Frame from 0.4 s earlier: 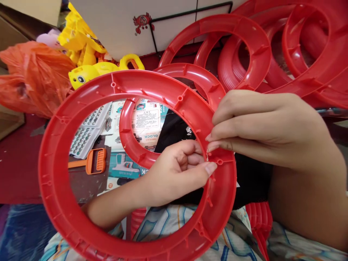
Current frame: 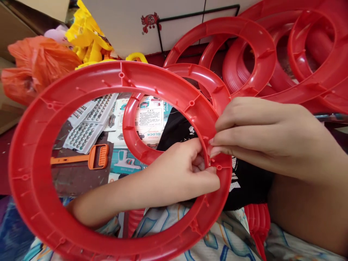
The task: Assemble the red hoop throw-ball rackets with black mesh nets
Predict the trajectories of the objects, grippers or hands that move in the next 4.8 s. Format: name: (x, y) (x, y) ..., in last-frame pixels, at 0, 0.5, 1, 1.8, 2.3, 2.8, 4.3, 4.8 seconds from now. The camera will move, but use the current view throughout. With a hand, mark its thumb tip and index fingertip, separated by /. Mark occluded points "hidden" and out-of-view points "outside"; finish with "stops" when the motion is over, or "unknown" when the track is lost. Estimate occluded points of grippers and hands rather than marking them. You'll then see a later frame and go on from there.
red plastic hoop half: (121, 163) (121, 174) (120, 160) (129, 166) (116, 154) (117, 152) (128, 165) (142, 188)
thin copper wire: (209, 157) hidden hidden hidden (210, 160) (214, 169) hidden hidden
left hand: (220, 174)/(218, 164) (210, 173)/(206, 158) (216, 165)/(217, 138) (219, 186)/(222, 166) (221, 174)/(215, 171) (222, 192)/(221, 179) (222, 173)/(218, 151) (206, 197)/(207, 184)
right hand: (216, 143)/(218, 150) (205, 144)/(214, 153) (213, 146)/(217, 150) (212, 150)/(213, 158) (222, 147)/(223, 148) (233, 148)/(230, 169) (222, 152)/(223, 157) (206, 171)/(213, 182)

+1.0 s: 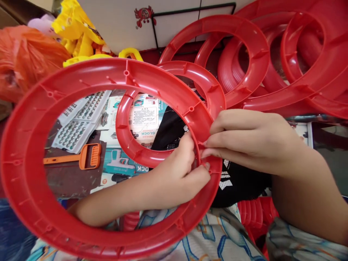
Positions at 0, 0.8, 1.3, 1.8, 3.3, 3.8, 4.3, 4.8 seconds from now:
red plastic hoop half: (111, 159) (121, 165) (107, 153) (109, 151) (119, 165) (135, 188) (133, 176) (132, 175)
thin copper wire: hidden hidden (203, 159) (207, 168) hidden hidden (192, 177) hidden
left hand: (210, 164)/(211, 137) (212, 185)/(216, 164) (213, 172)/(208, 170) (214, 190)/(214, 178) (215, 171)/(211, 150) (199, 195)/(200, 183) unknown
right hand: (206, 146)/(210, 149) (205, 149)/(206, 157) (215, 146)/(216, 148) (225, 148)/(222, 168) (214, 151)/(216, 156) (199, 170)/(206, 180) (204, 167)/(210, 184) unknown

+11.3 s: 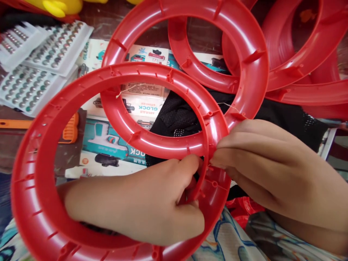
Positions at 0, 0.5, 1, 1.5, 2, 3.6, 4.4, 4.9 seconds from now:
red plastic hoop half: (121, 167) (118, 166) (118, 166) (116, 168) (114, 168) hidden (130, 166) (125, 162)
thin copper wire: (209, 167) (207, 167) (208, 160) (208, 156) (203, 158) (195, 150) (199, 154) (199, 160)
left hand: (194, 207)/(200, 194) (194, 203)/(196, 192) (195, 204)/(202, 190) (191, 203)/(202, 191) (181, 188)/(196, 175) unknown
right hand: (221, 158)/(220, 169) (220, 163)/(216, 167) (219, 149)/(222, 152) (222, 138)/(218, 142) (216, 140)/(214, 152) (202, 131)/(203, 141) (213, 130)/(207, 143) (212, 150)/(199, 158)

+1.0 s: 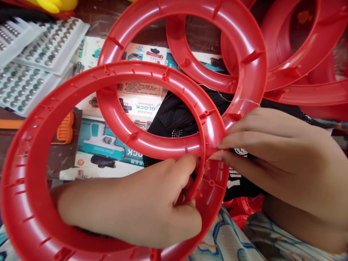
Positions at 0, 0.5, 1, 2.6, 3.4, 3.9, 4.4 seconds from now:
red plastic hoop half: (114, 167) (113, 169) (110, 169) hidden (127, 167) (121, 163) (115, 162)
thin copper wire: (207, 161) (206, 157) (201, 158) (194, 150) (197, 154) (197, 161) (194, 170)
left hand: (194, 206)/(201, 191) (189, 204)/(201, 192) (180, 189)/(195, 176) unknown
right hand: (218, 149)/(221, 153) (221, 138)/(217, 142) (215, 140)/(212, 152) (200, 131)/(202, 142) (212, 130)/(205, 143) (211, 151)/(198, 159) (211, 148)/(206, 166)

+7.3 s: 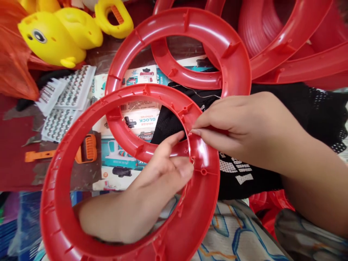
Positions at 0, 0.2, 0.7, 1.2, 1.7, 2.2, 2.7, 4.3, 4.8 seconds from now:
red plastic hoop half: (129, 180) (128, 187) (85, 166) (99, 155) (117, 162) (130, 166) (125, 169) (113, 166) (133, 175)
thin copper wire: (189, 145) (189, 150) (195, 151) (237, 163) (228, 166) (226, 158) (235, 162) hidden (236, 165)
left hand: (197, 158)/(191, 137) (202, 133)/(198, 141) (200, 150)/(207, 141) (222, 172)/(233, 161) (233, 185)/(218, 145) (235, 172)/(231, 150) (227, 185)/(225, 151) (230, 195)/(235, 176) (252, 198)/(235, 179)
right hand: (198, 126)/(198, 133) (198, 129)/(196, 135) (213, 134)/(201, 142) (284, 136)/(255, 152) (249, 135)/(226, 146) (248, 138)/(237, 139) unknown

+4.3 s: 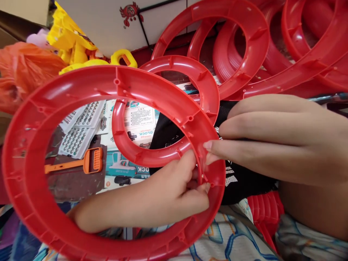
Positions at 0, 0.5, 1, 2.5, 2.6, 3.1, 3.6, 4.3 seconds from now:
red plastic hoop half: (114, 165) (128, 169) (134, 167) (130, 167) (129, 167) (121, 169) (115, 164) (118, 167)
thin copper wire: hidden (203, 159) (203, 155) (198, 156) (197, 156) (199, 162) (197, 168) (195, 164)
left hand: (209, 189)/(212, 172) (221, 187)/(211, 175) (222, 167)/(217, 158) (211, 175)/(214, 150) (211, 176)/(214, 150) (210, 179)/(209, 156) (208, 178)/(206, 157) (209, 179)/(211, 155)

